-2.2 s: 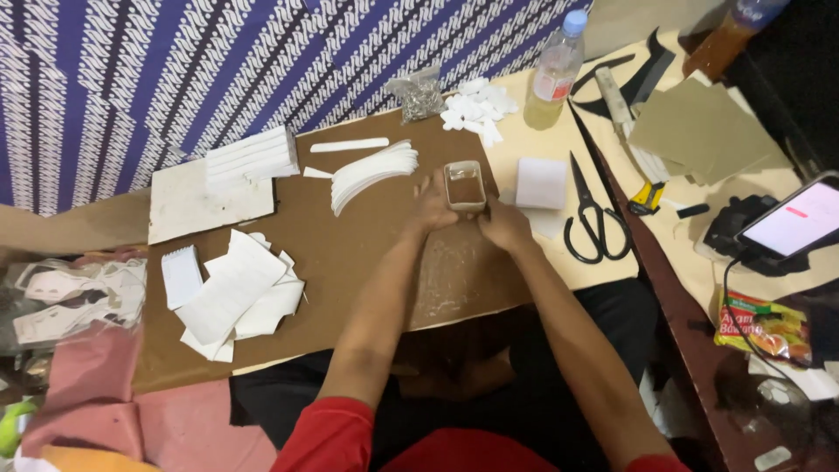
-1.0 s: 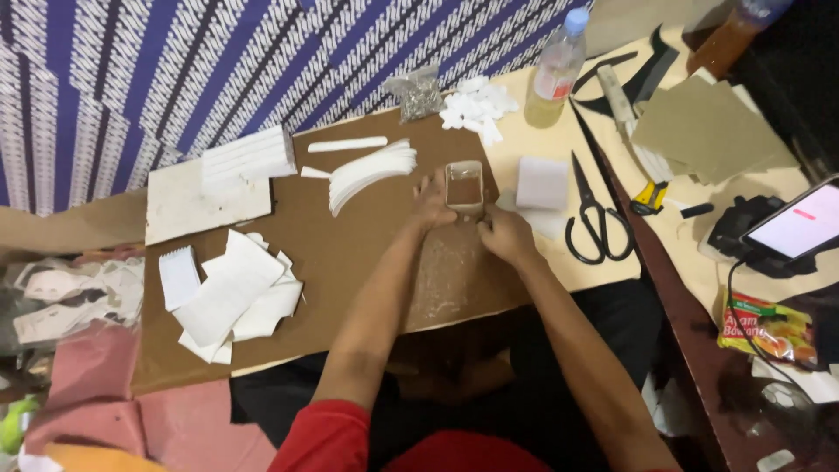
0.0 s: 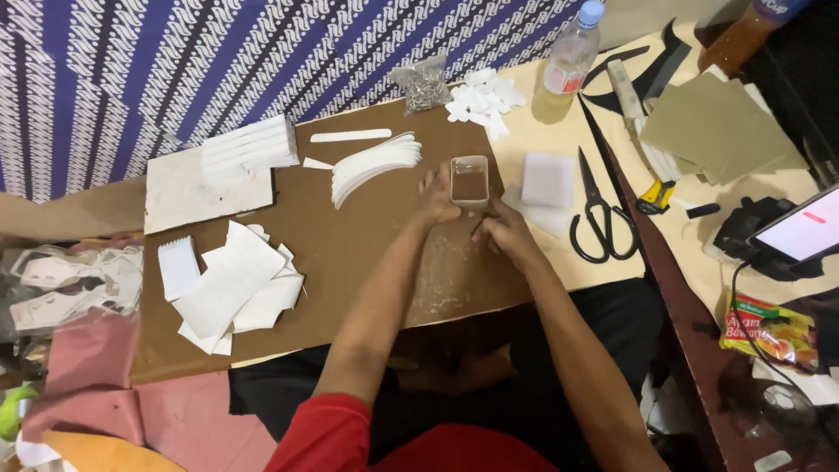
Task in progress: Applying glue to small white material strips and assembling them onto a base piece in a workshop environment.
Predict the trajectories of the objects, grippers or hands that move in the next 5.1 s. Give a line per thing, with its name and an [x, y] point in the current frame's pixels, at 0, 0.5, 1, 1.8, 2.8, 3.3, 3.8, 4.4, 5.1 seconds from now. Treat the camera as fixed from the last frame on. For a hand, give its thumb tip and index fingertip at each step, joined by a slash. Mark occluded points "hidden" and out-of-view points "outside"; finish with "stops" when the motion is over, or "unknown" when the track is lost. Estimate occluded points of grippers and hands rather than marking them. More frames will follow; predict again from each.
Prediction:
small square plastic glue container: [469, 184] [471, 185] [474, 180] [474, 182] [472, 243] stops
left hand: [454, 212]/[455, 170] [464, 217]/[455, 169] [465, 210]/[457, 173] [466, 211]/[458, 169] [478, 278]/[457, 219] [478, 275]/[456, 216] [473, 275]/[458, 212] [478, 278]/[459, 219] [468, 273]/[455, 212]
right hand: [482, 224]/[483, 195] [475, 216]/[488, 170] [482, 242]/[493, 194] [477, 222]/[483, 193] [501, 275]/[496, 263] [510, 273]/[504, 259] [487, 286]/[489, 241] [505, 289]/[495, 263] [501, 280]/[492, 266]

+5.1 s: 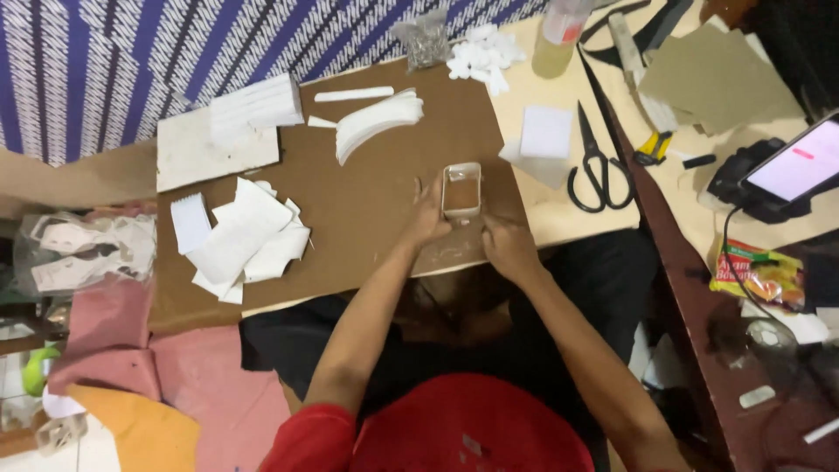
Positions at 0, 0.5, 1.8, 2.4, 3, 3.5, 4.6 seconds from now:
small square plastic glue container: [461, 191] [460, 186] [453, 123] stops
white square piece: hidden hidden hidden [534, 139] [537, 139] [436, 224] [452, 199]
white square piece: hidden hidden hidden [534, 139] [536, 139] [436, 224] [452, 199]
left hand: [459, 228]/[446, 169] [469, 222]/[443, 166] [374, 190]/[379, 194] [365, 216]/[361, 202] [364, 217]/[345, 212] [413, 213]/[417, 209] [434, 216]/[438, 205]
right hand: [490, 230]/[482, 219] [511, 210]/[500, 190] [489, 231]/[500, 233] [517, 160]/[532, 157] [513, 159]/[552, 131] [469, 234]/[464, 230] [441, 215]/[445, 214]

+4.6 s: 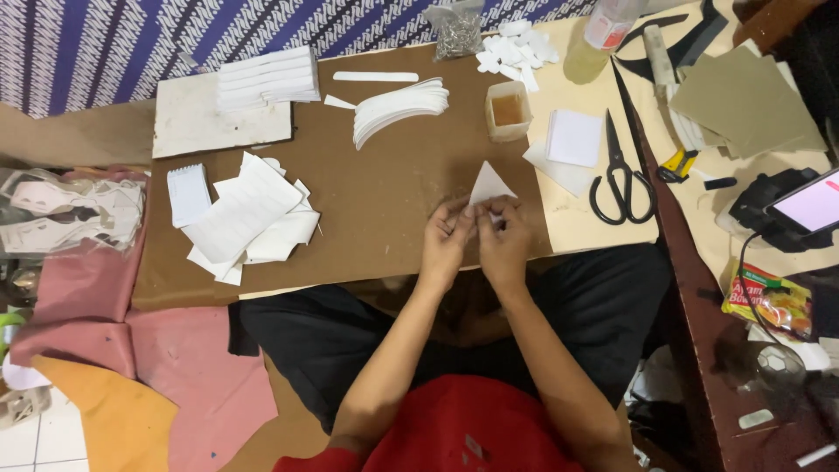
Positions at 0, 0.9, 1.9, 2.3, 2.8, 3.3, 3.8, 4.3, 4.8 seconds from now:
white square piece: [492, 191] [470, 239] [474, 219] [458, 216] [420, 190] [416, 172] stops
white square piece: [492, 191] [472, 240] [478, 219] [488, 210] [533, 199] [488, 202] [467, 219] [464, 224] [459, 219]
left hand: [471, 207]/[473, 195] [463, 215]/[472, 226] [468, 222]/[471, 210] [440, 199]/[455, 195] [398, 181]/[407, 175] [414, 177]/[382, 156] [451, 207]/[450, 214] [445, 208]/[442, 215] [455, 220]/[424, 186]
right hand: [479, 207]/[482, 206] [467, 209]/[472, 232] [451, 223]/[459, 220] [493, 187]/[479, 192] [567, 176]/[552, 180] [501, 207]/[497, 201] [501, 206]/[497, 212] [482, 218]/[484, 230] [494, 134]/[512, 113]

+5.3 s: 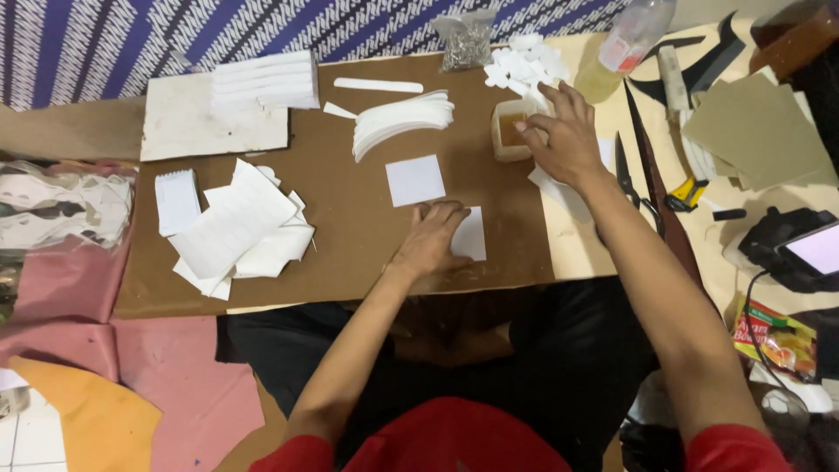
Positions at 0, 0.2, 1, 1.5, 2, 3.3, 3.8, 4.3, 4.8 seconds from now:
left hand: [466, 263]/[467, 211] [468, 262]/[466, 214] [472, 254]/[464, 211] [474, 255]/[465, 213] [474, 254]/[463, 214] [462, 239]/[462, 218] stops
right hand: [522, 129]/[527, 128] [528, 133]/[534, 137] [486, 221]/[475, 207] [494, 220]/[481, 205] [492, 218]/[474, 205] [485, 227]/[471, 205] [489, 265]/[473, 243] [494, 263]/[482, 244] [491, 228]/[483, 210]

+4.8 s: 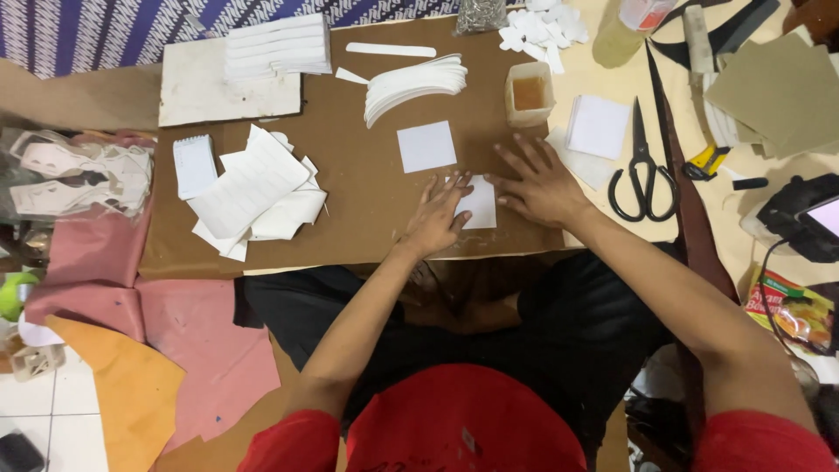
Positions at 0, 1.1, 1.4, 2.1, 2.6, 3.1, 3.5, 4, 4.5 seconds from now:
left hand: [471, 212]/[471, 192] [429, 213]/[431, 200] [426, 213]/[430, 200] [422, 213]/[434, 199] stops
right hand: [500, 201]/[493, 183] [537, 101]/[544, 108] [525, 133]/[524, 131] [468, 198]/[454, 182] [470, 198]/[453, 189] [473, 224]/[452, 209] [469, 244]/[450, 230] [467, 214]/[449, 197] [473, 204]/[458, 184]

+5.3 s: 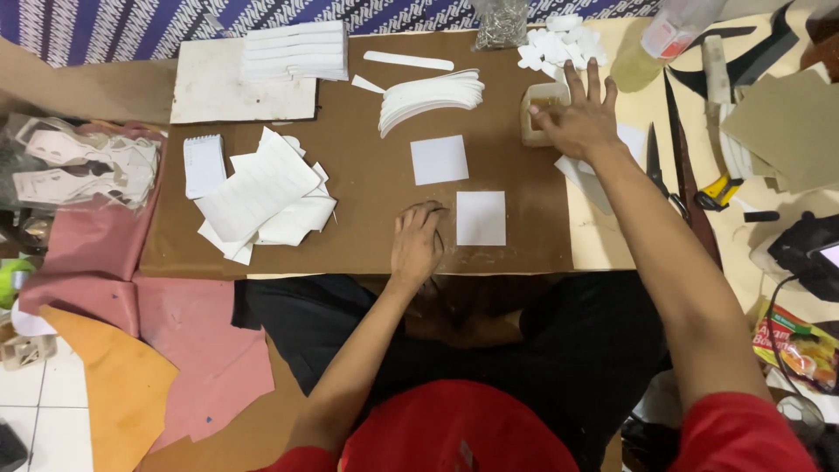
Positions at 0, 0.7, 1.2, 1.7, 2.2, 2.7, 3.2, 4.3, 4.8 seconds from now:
right hand: [536, 111]/[547, 107] [504, 185]/[515, 180] [485, 224]/[495, 193] [500, 225]/[485, 212] [504, 262]/[486, 240] [504, 263]/[493, 233] [506, 256]/[497, 230] [471, 258]/[472, 222] [453, 221]/[457, 194]

